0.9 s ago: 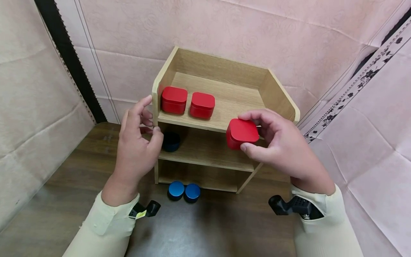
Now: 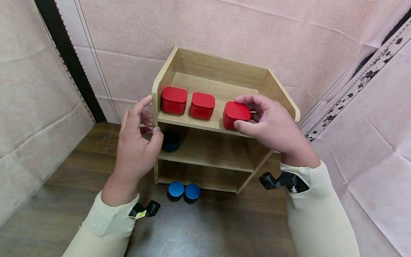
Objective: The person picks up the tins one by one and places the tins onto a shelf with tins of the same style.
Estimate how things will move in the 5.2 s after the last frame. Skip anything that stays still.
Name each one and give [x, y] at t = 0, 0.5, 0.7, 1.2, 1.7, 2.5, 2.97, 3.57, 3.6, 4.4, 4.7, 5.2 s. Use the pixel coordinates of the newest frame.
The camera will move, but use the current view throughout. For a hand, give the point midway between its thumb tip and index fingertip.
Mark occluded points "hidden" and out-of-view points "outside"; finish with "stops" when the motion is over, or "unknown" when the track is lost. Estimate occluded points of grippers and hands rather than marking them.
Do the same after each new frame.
right hand: [233, 113] [229, 109] [228, 108] [228, 108] [229, 107] [233, 101] [239, 105] [247, 126] [247, 127] [240, 154] [229, 162] [216, 170]

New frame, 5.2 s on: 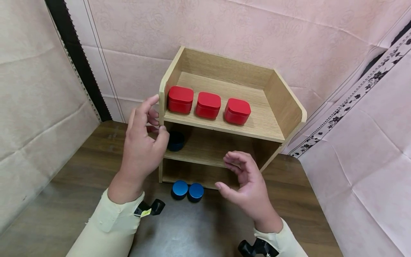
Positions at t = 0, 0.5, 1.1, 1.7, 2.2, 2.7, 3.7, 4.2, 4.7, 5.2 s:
right hand: [221, 170] [215, 174] [204, 182] [201, 183] [197, 187] [195, 190] stops

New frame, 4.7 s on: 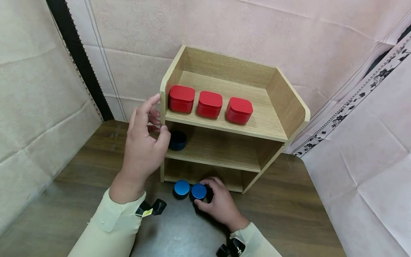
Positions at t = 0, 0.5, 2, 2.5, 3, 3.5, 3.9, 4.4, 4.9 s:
blue round tin: [198, 193] [200, 191] [201, 189] [203, 182] [209, 173] [211, 161] [208, 151] [205, 143] [202, 142]
right hand: [196, 193] [197, 191] [197, 190] [200, 183] [206, 173] [208, 162] [207, 150] [204, 141] [201, 140]

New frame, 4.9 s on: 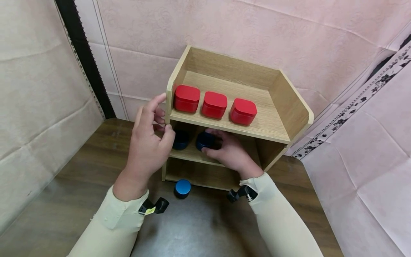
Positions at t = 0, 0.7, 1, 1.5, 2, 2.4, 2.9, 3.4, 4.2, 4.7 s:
right hand: [204, 140] [202, 141] [204, 139] [209, 138] [208, 147] [205, 162] [199, 177] [193, 182] [189, 182] [186, 186]

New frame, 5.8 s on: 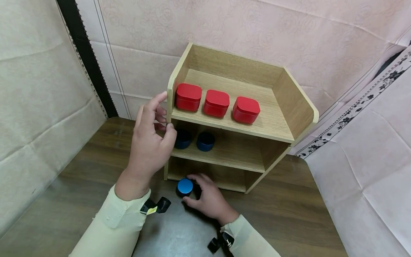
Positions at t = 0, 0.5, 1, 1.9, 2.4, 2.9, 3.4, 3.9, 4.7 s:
blue round tin: [185, 188] [185, 188] [185, 189] [186, 191] [187, 190] [188, 189] [190, 188] [193, 188] [213, 173]
right hand: [184, 187] [184, 188] [183, 188] [185, 191] [186, 190] [187, 189] [189, 189] [191, 190] [211, 174]

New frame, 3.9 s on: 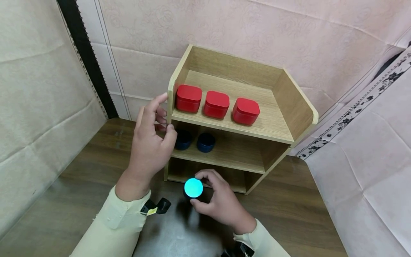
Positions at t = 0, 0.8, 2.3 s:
blue round tin: [193, 188] [213, 174] hidden
right hand: [191, 190] [211, 175] unknown

